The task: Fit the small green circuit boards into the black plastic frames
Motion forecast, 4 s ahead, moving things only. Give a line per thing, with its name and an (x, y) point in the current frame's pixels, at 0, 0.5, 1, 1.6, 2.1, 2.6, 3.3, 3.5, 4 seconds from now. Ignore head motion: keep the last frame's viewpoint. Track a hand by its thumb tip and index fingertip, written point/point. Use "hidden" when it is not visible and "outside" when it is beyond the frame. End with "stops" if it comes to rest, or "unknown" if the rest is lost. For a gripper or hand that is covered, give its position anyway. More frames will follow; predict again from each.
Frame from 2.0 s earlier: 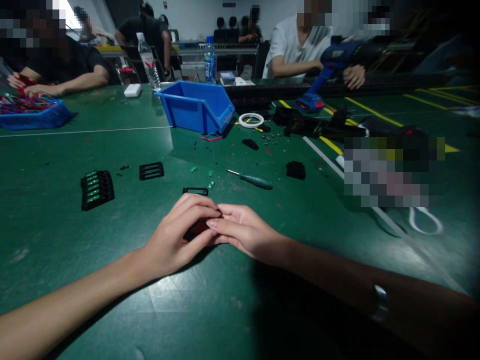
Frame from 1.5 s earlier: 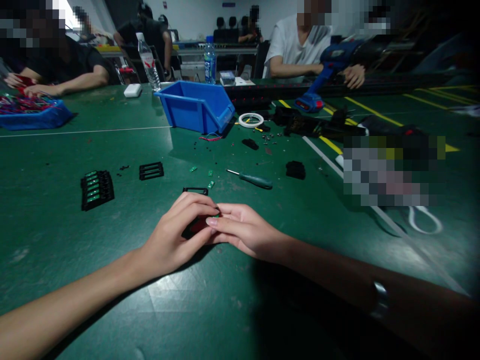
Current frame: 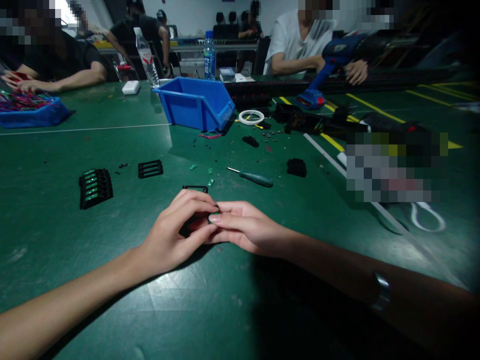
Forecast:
left hand: (214, 226)/(221, 214) (214, 227)/(221, 216) (219, 233)/(221, 195) (217, 233)/(229, 200) (216, 236)/(231, 203) (221, 246)/(225, 196) (222, 239)/(228, 198) (222, 238)/(227, 201) (222, 237)/(227, 202)
right hand: (210, 220)/(203, 221) (209, 220)/(202, 221) (207, 221)/(198, 219) (206, 221)/(199, 222) (203, 226)/(196, 229) (205, 231)/(200, 231) (201, 230)/(197, 227) (201, 231)/(195, 227) (203, 234)/(197, 228)

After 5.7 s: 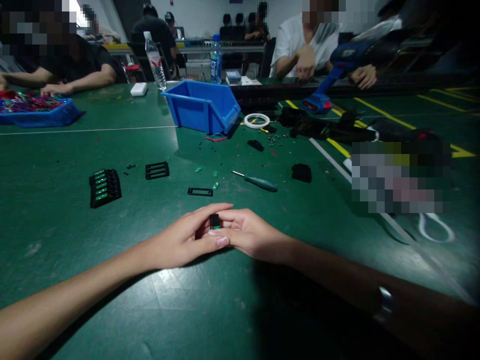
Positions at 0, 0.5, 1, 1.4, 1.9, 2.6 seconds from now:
black plastic frame with green circuit board: (215, 222) (215, 223) (215, 223) (219, 218) (220, 213) (220, 214)
left hand: (228, 240)/(234, 207) (228, 239)/(234, 207) (228, 239)/(234, 209) (217, 226)/(223, 213) (210, 215)/(215, 217) (212, 212)/(212, 213)
right hand: (211, 239)/(202, 234) (211, 239)/(203, 235) (210, 239)/(204, 235) (210, 229)/(201, 222) (213, 222)/(203, 212) (211, 224)/(200, 213)

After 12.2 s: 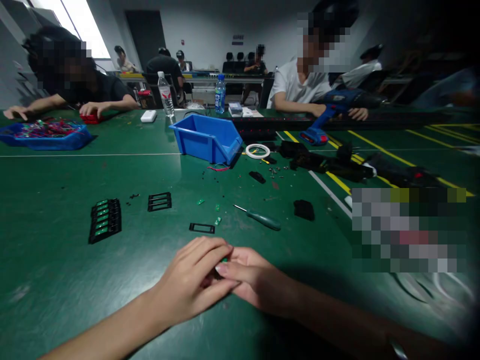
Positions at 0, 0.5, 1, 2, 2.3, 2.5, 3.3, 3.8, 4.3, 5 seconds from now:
right hand: (217, 270)/(204, 265) (222, 270)/(213, 282) (223, 271)/(211, 286) (224, 272)/(210, 272) stops

